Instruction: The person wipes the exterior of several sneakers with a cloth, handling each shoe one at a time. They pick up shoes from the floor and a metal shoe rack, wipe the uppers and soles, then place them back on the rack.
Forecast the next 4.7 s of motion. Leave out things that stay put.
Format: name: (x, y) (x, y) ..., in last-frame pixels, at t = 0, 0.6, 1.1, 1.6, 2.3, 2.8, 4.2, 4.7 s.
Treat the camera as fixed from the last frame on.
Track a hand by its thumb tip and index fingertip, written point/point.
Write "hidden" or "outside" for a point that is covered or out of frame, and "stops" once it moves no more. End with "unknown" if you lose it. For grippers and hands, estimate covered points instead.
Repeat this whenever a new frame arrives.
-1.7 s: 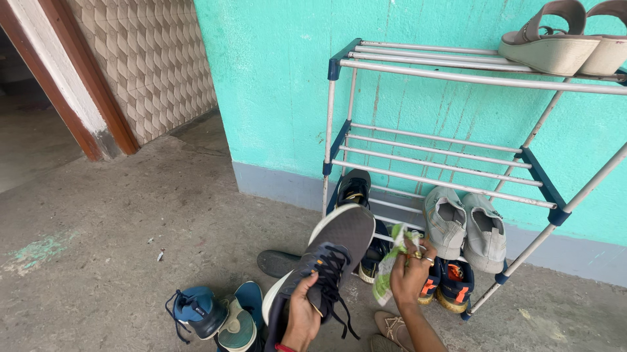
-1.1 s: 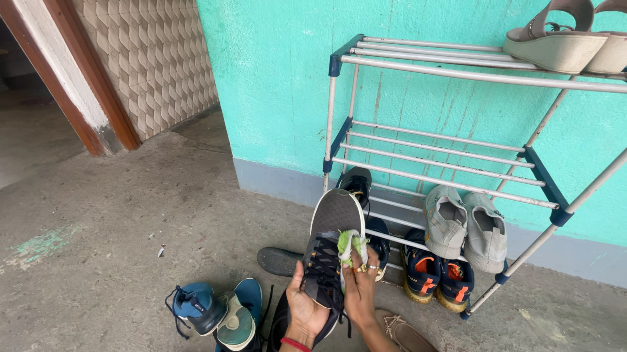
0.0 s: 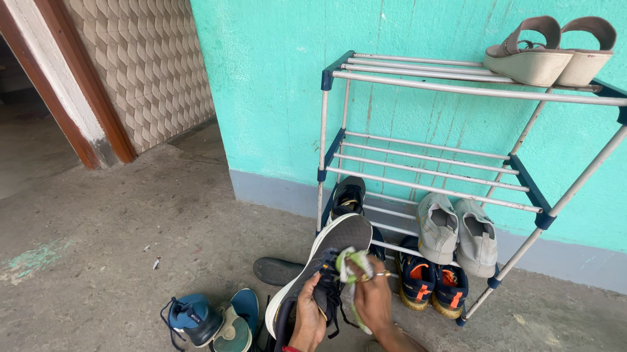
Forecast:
dark grey sneaker with white sole: (319, 272) (327, 286) (323, 289) (320, 292) (343, 287) (336, 266) (328, 267) (312, 287)
green and white cloth: (353, 268) (376, 266) (352, 269) (328, 277) (398, 247) (366, 250) (340, 276) (375, 250)
left hand: (315, 273)/(328, 269) (335, 283)/(346, 283) (351, 292)/(354, 286) (350, 299)/(348, 282) (319, 282)/(339, 280) (305, 271)/(331, 267) (319, 274)/(330, 273) (334, 286)/(334, 279)
right hand: (358, 282)/(346, 263) (376, 270)/(369, 251) (373, 276)/(357, 265) (343, 298)/(329, 280) (403, 252)/(396, 239) (366, 273)/(361, 245) (361, 282)/(348, 268) (375, 262)/(363, 247)

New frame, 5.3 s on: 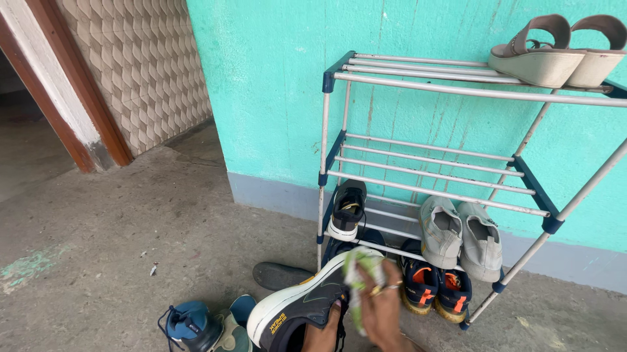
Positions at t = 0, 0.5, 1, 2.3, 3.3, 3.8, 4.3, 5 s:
dark grey sneaker with white sole: (312, 301) (311, 306) (342, 308) (302, 270) (323, 296) (323, 294) (326, 295) (309, 286)
green and white cloth: (361, 276) (352, 262) (401, 307) (324, 295) (363, 296) (361, 265) (376, 248) (344, 288)
left hand: (336, 302)/(331, 288) (335, 304)/(329, 291) (306, 301)/(335, 300) (277, 276)/(293, 269) (295, 293)/(318, 291) (321, 295)/(333, 294) (314, 288)/(333, 289) (301, 281)/(321, 289)
right hand: (365, 287)/(360, 263) (357, 278)/(350, 264) (411, 292)/(410, 282) (337, 299)/(327, 278) (370, 295)/(364, 275) (377, 273)/(364, 255) (379, 262)/(370, 240) (358, 302)/(341, 287)

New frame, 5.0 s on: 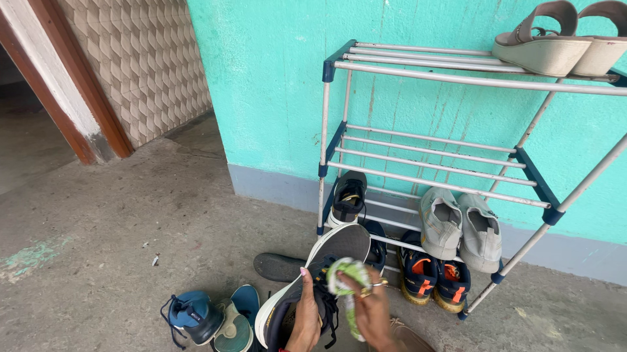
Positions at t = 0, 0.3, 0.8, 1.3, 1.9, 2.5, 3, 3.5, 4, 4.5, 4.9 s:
dark grey sneaker with white sole: (312, 280) (311, 283) (310, 291) (313, 294) (329, 290) (305, 277) (321, 289) (347, 327) (348, 333) (331, 316) (314, 316)
green and white cloth: (346, 282) (354, 271) (368, 244) (344, 261) (367, 249) (350, 333) (357, 351) outside (385, 319) (333, 291) (328, 308)
left hand: (303, 274)/(323, 283) (314, 277)/(327, 282) (334, 294)/(332, 284) (334, 295)/(334, 284) (307, 287)/(323, 285) (280, 284)/(291, 270) (341, 296)/(324, 304) (352, 329)/(349, 325) (337, 319)/(338, 317) (319, 303)/(315, 297) (299, 299)/(314, 300)
right hand: (360, 296)/(343, 281) (362, 281)/(350, 260) (367, 264)/(357, 244) (353, 275)/(343, 260) (375, 267)/(369, 248) (356, 330)/(349, 313) (371, 322)/(370, 326) (382, 330)/(386, 322) (350, 309)/(344, 306) (342, 302)/(326, 287) (325, 301)/(311, 288)

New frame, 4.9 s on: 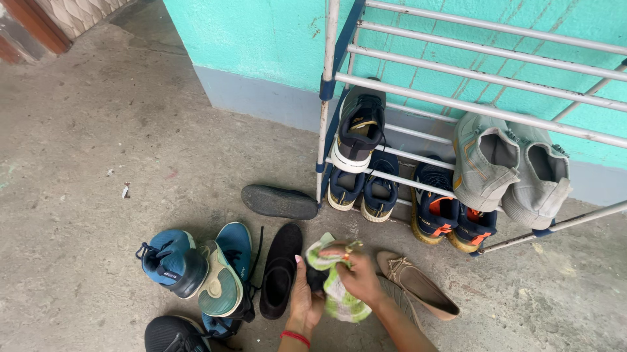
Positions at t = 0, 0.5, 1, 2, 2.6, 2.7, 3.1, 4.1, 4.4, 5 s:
dark grey sneaker with white sole: (316, 278) (310, 251) (297, 256) (303, 261) (299, 273) (296, 271) (294, 270) (298, 260) (305, 254) (317, 272)
green and white cloth: (335, 280) (307, 260) (313, 268) (330, 288) (310, 291) (314, 294) (309, 284) (332, 270) (332, 258) (333, 278)
left hand: (298, 260)/(316, 256) (288, 251)/(295, 253) (274, 254)/(281, 256) (282, 257)/(288, 258) (281, 275)/(291, 278) (275, 276)/(284, 277) (272, 270)/(281, 272) (272, 260)/(282, 261) (285, 258)/(294, 258) (307, 272)/(310, 272)
right hand: (331, 269)/(313, 255) (323, 286)/(309, 264) (310, 292)/(314, 264) (339, 294)/(332, 270) (303, 305)/(318, 268) (321, 301)/(321, 268) (318, 306)/(304, 275) (335, 289)/(334, 269) (334, 281)/(332, 253) (341, 300)/(322, 274)

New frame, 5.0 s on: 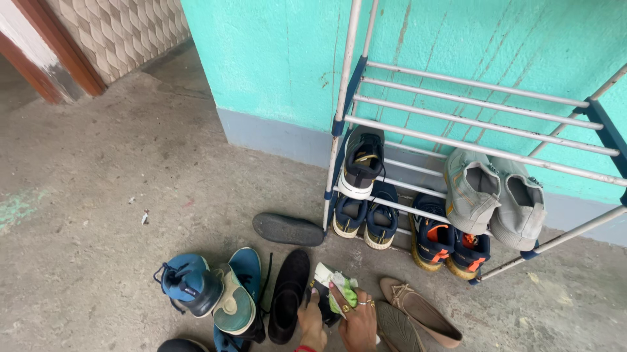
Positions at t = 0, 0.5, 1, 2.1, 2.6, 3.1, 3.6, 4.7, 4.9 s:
dark grey sneaker with white sole: (325, 293) (331, 294) (338, 296) (349, 299) (357, 305) (347, 299) (356, 289) (336, 256) (346, 251)
green and white cloth: (342, 293) (352, 297) (356, 312) (360, 333) (391, 287) (390, 316) (402, 304) (388, 323) (380, 267)
left hand: (316, 292)/(318, 294) (323, 292)/(331, 293) (323, 293)/(333, 295) (337, 292)/(344, 295) (353, 298)/(360, 301) (353, 299)/(360, 297) (368, 306)/(363, 305) (344, 261)/(356, 260) (342, 251)/(352, 244)
right hand: (350, 316)/(332, 288) (352, 313)/(343, 283) (362, 331)/(347, 305) (369, 342)/(350, 320) (391, 304)/(392, 281) (378, 312)/(364, 301) (398, 283)/(390, 263) (362, 298)/(360, 274) (366, 263)/(374, 230)

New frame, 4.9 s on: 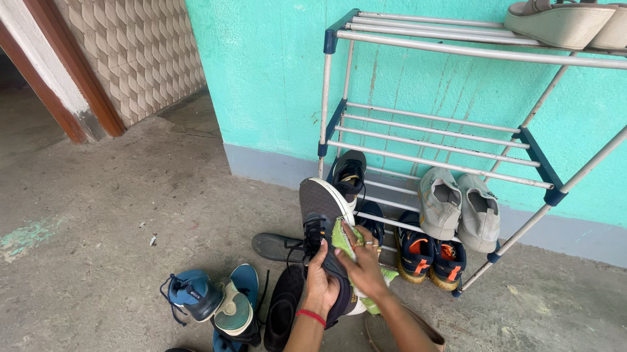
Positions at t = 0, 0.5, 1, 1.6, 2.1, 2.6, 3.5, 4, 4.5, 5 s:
dark grey sneaker with white sole: (325, 244) (322, 236) (340, 239) (343, 243) (336, 252) (351, 250) (352, 246) (343, 245) (319, 234) (321, 240)
green and white cloth: (351, 254) (368, 271) (382, 240) (411, 226) (381, 223) (377, 254) (438, 207) (380, 234) (353, 263) (360, 252)
left hand: (321, 243)/(331, 240) (314, 235)/(324, 231) (341, 246)/(349, 244) (359, 279)/(357, 266) (356, 282)/(353, 270) (350, 289)/(355, 272) (353, 275)/(355, 256) (312, 249)/(342, 245) (312, 237)/(330, 234) (327, 245)/(341, 255)
right hand: (340, 252)/(346, 225) (379, 281)/(369, 254) (386, 252)/(375, 231) (409, 230)/(403, 204) (390, 235)/(375, 218) (347, 275)/(321, 276) (439, 215)/(428, 189) (372, 261)/(365, 232) (362, 269)/(359, 240) (370, 263)/(354, 247)

